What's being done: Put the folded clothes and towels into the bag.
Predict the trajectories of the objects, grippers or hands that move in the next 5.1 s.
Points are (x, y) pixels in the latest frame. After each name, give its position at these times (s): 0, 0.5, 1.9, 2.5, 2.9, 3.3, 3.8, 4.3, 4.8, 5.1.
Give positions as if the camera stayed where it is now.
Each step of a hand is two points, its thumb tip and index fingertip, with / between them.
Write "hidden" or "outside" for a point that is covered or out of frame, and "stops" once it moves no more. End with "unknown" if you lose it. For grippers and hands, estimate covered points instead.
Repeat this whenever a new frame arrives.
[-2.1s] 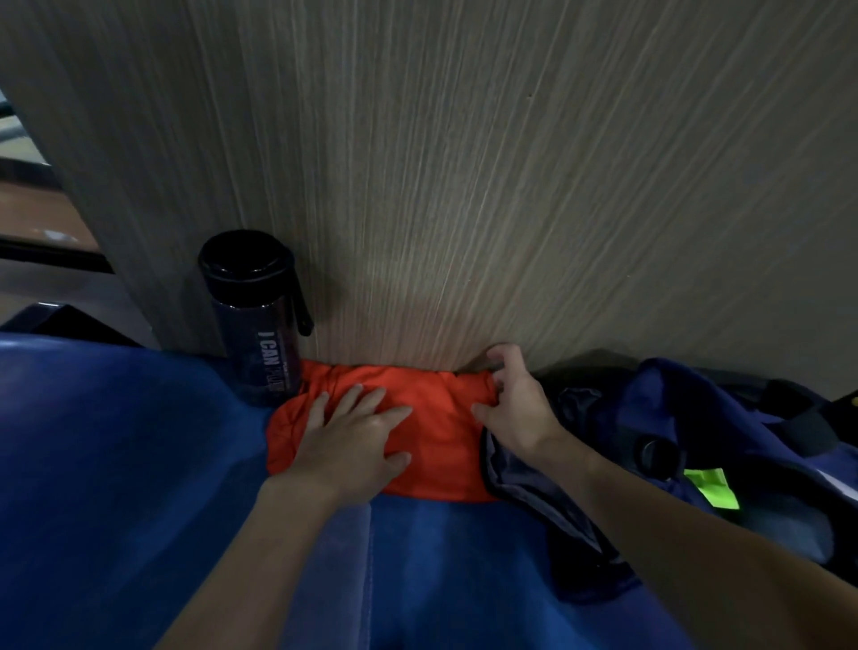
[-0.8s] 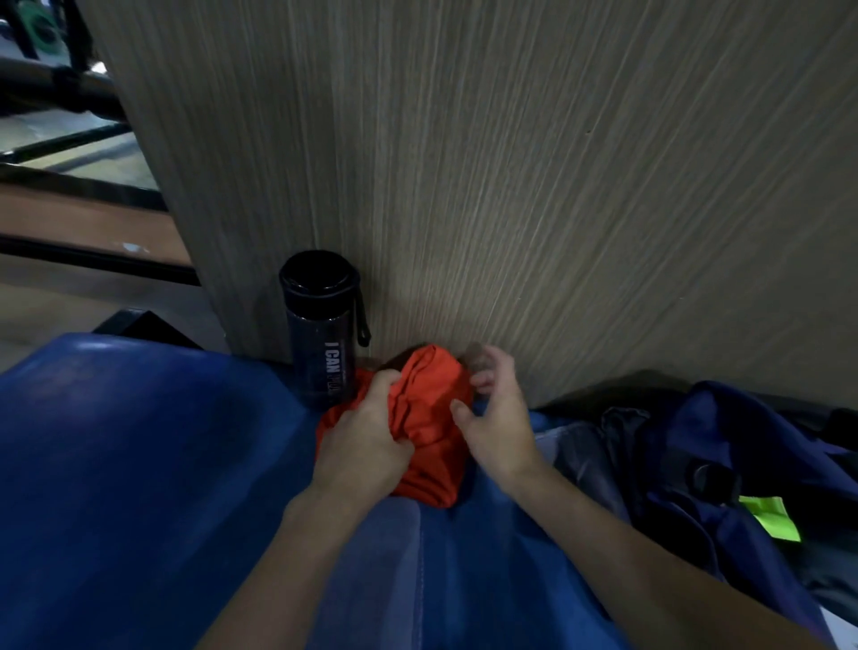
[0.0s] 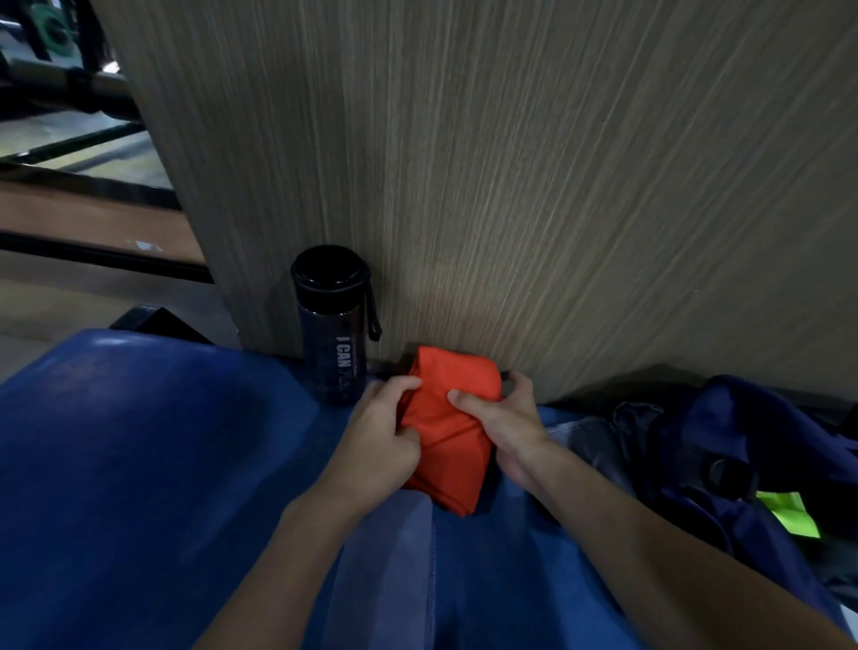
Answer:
folded orange-red garment: (448, 429) (491, 397) outside outside outside outside outside (797, 505) outside (854, 457)
navy duffel bag: (764, 509) (764, 509) (764, 509) outside outside outside outside outside outside outside
left hand: (407, 421)/(428, 373) (495, 382)/(451, 343) outside outside outside outside outside outside outside outside
right hand: (444, 391)/(493, 369) (499, 356)/(525, 324) outside outside outside outside outside (807, 454)/(814, 402) (832, 554)/(841, 444) (792, 476)/(792, 406)

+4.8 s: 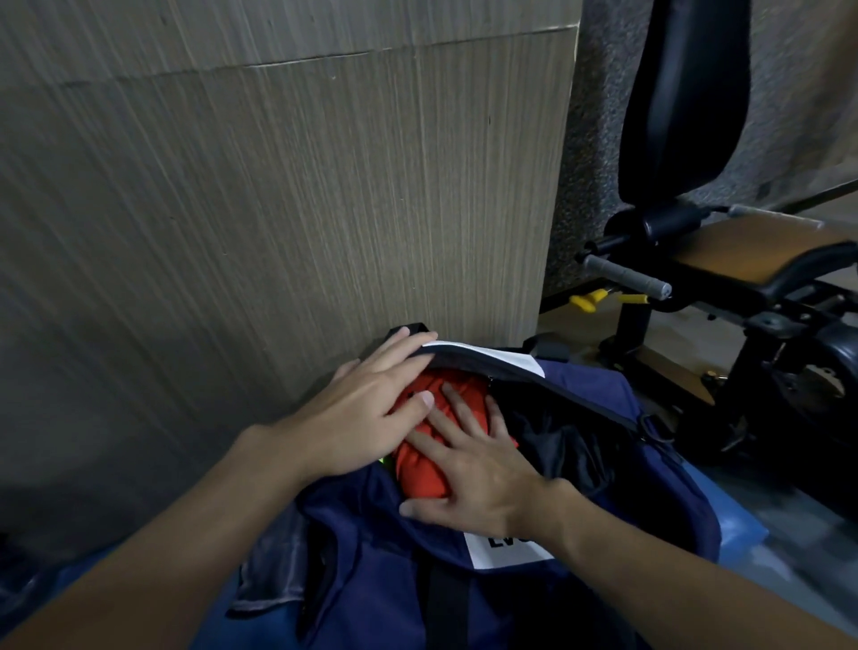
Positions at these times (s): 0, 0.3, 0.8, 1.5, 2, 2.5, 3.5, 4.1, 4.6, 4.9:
folded orange-red garment: (429, 436) (429, 407) (432, 416) (427, 430) (440, 452) stops
rolled light blue towel: outside outside outside outside outside outside (321, 645) (626, 499) (535, 423) (517, 423)
left hand: (433, 390)/(447, 344) (420, 368)/(457, 342) (417, 378)/(446, 345) (420, 384)/(421, 351) (272, 517)/(292, 497) outside (377, 489)/(320, 416) (514, 421)/(530, 398) (512, 351)/(527, 312) (513, 354)/(527, 312)
right hand: (404, 503)/(398, 411) (383, 452)/(394, 389) (389, 471)/(396, 395) (426, 472)/(420, 419) (309, 583)/(304, 550) outside (408, 491)/(435, 419) (614, 470)/(598, 442) (509, 435)/(528, 384) (496, 430)/(499, 379)

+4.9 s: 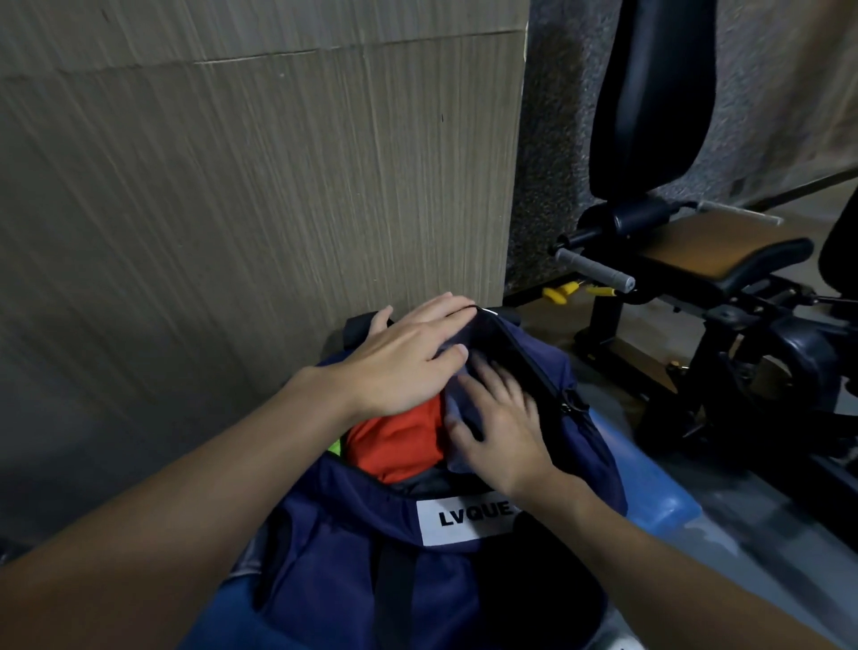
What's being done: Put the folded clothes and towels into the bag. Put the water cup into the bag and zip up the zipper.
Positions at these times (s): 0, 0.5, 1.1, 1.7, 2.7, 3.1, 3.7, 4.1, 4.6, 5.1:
rolled light blue towel: (464, 409) (471, 391) (465, 405) (394, 468) stops
dark water bottle with black lid: outside outside outside outside outside (3, 547) (128, 558) (152, 562) (189, 558) (186, 551)
navy duffel bag: (440, 496) (439, 497) (443, 498) (490, 454) (490, 454) (490, 454) (512, 455) (506, 453) (509, 459) (511, 462)
left hand: (460, 344)/(477, 304) (467, 337)/(480, 305) (441, 364)/(451, 323) (118, 556)/(140, 531) outside outside (25, 564)/outside (84, 561)/(38, 547) (99, 561)/(81, 550) (100, 551)/(98, 529)
right hand: (448, 416)/(456, 368) (443, 425)/(439, 374) (449, 448)/(445, 393) (142, 624)/(161, 562) outside outside (279, 515)/(299, 503) (276, 495)/(279, 513) (283, 517)/(283, 496) (297, 477)/(289, 476)

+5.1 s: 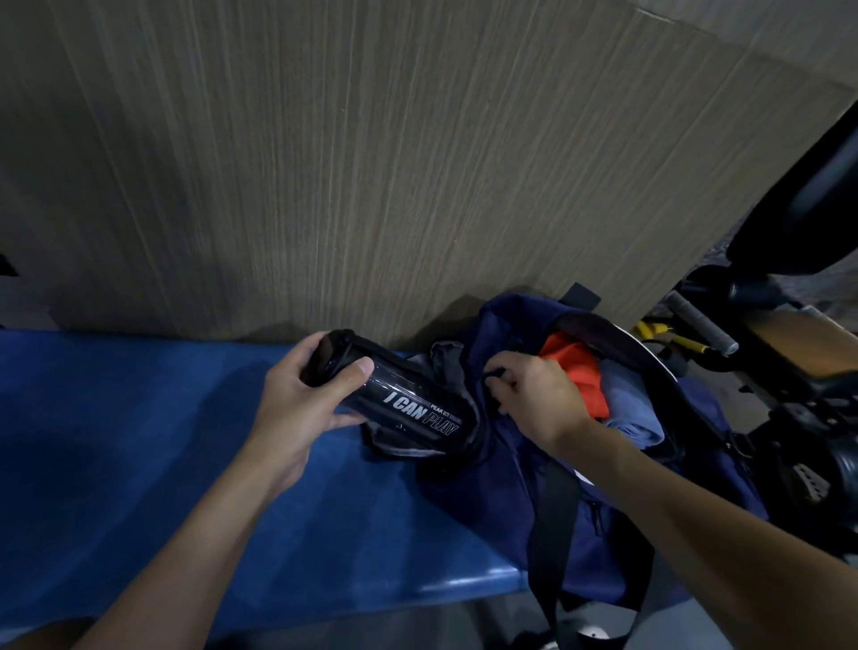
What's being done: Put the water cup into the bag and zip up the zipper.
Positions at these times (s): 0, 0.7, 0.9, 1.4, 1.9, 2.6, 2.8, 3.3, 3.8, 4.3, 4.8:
dark water bottle with black lid: (395, 394) (429, 414) (430, 418) (439, 435) (447, 454) (462, 491) (471, 501) (471, 512) hidden hidden hidden
navy duffel bag: (590, 449) (580, 450) (580, 449) (587, 449) (590, 450) (598, 449) (602, 449) (608, 446) (605, 443) stops
left hand: (366, 363)/(360, 346) (423, 395)/(394, 373) (427, 397)/(407, 388) (431, 448)/(423, 407) (441, 471)/(441, 430) (470, 517)/(479, 457) (471, 528)/(493, 451) (481, 543)/(491, 463) (476, 542)/(461, 531) (475, 514)/(466, 514) (504, 475)/(490, 478)
right hand: (490, 378)/(482, 374) (509, 365)/(508, 357) (504, 361)/(501, 352) (521, 370)/(522, 343) (520, 373)/(526, 358) (516, 368)/(523, 352) (514, 364)/(520, 350) (524, 402)/(527, 346) (503, 531)/(510, 514) (485, 524)/(499, 533) (482, 519)/(510, 546)

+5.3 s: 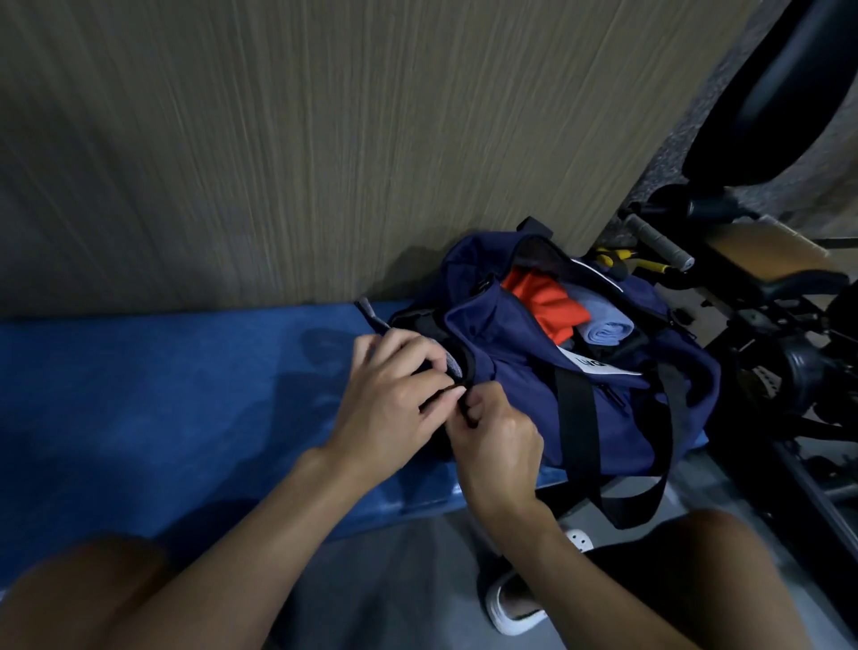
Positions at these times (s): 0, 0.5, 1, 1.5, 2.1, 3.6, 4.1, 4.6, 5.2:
navy duffel bag: (566, 362) (569, 363) (563, 361) (549, 357) (546, 353) (543, 355) (561, 355) (595, 375) (541, 372)
left hand: (459, 382)/(444, 386) (459, 380)/(446, 383) (441, 339)/(430, 344) (424, 307)/(415, 316) (412, 294)/(406, 301) (387, 325)/(377, 328) (443, 277)/(441, 272) (483, 315)/(490, 278) (373, 293)/(414, 262)
right hand: (449, 397)/(471, 415) (457, 390)/(473, 400) (445, 357)/(465, 353) (449, 359)/(463, 355) (444, 339)/(456, 333) (438, 307)/(448, 315) (507, 309)/(519, 293) (526, 331)/(518, 323) (540, 347)/(553, 293)

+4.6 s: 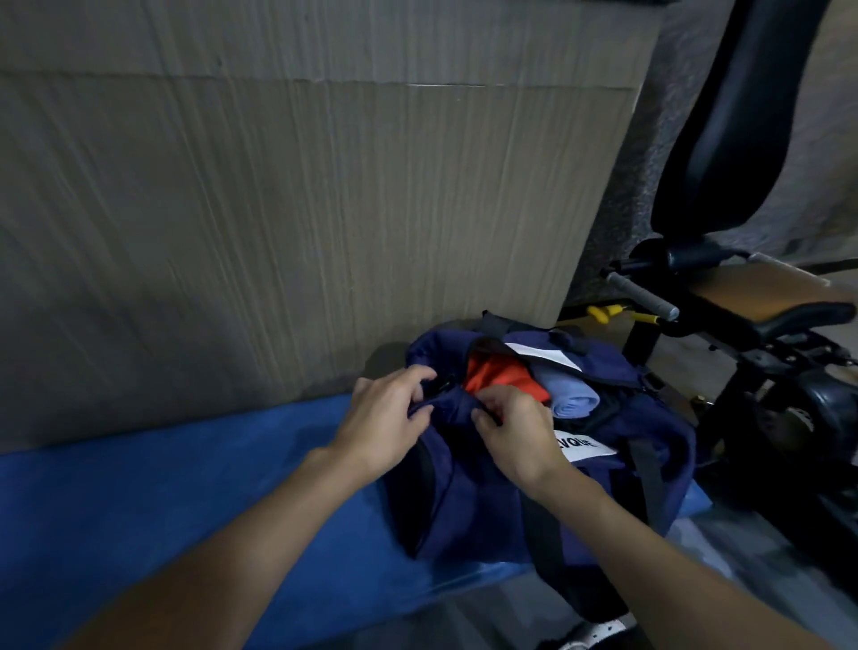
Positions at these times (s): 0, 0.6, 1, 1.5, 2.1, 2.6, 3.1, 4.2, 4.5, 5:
navy duffel bag: (543, 449) (490, 451) (398, 477) (415, 480) (399, 473) (417, 475) (432, 471) (414, 464) (410, 460) (406, 455)
left hand: (431, 402)/(435, 367) (325, 396)/(362, 363) (215, 434)/(209, 372) (453, 399)/(450, 401) (517, 422)/(524, 424) (444, 429)/(447, 437) (364, 432)/(358, 403) (553, 385)/(552, 363) (573, 385)/(556, 373) (552, 354)/(540, 372)
right hand: (476, 412)/(467, 405) (487, 427)/(496, 373) (389, 455)/(402, 385) (496, 417)/(486, 393) (545, 452)/(531, 420) (533, 428)/(536, 423) (557, 399)/(560, 399) (574, 388)/(560, 372) (569, 385)/(565, 375) (559, 383)/(556, 363)

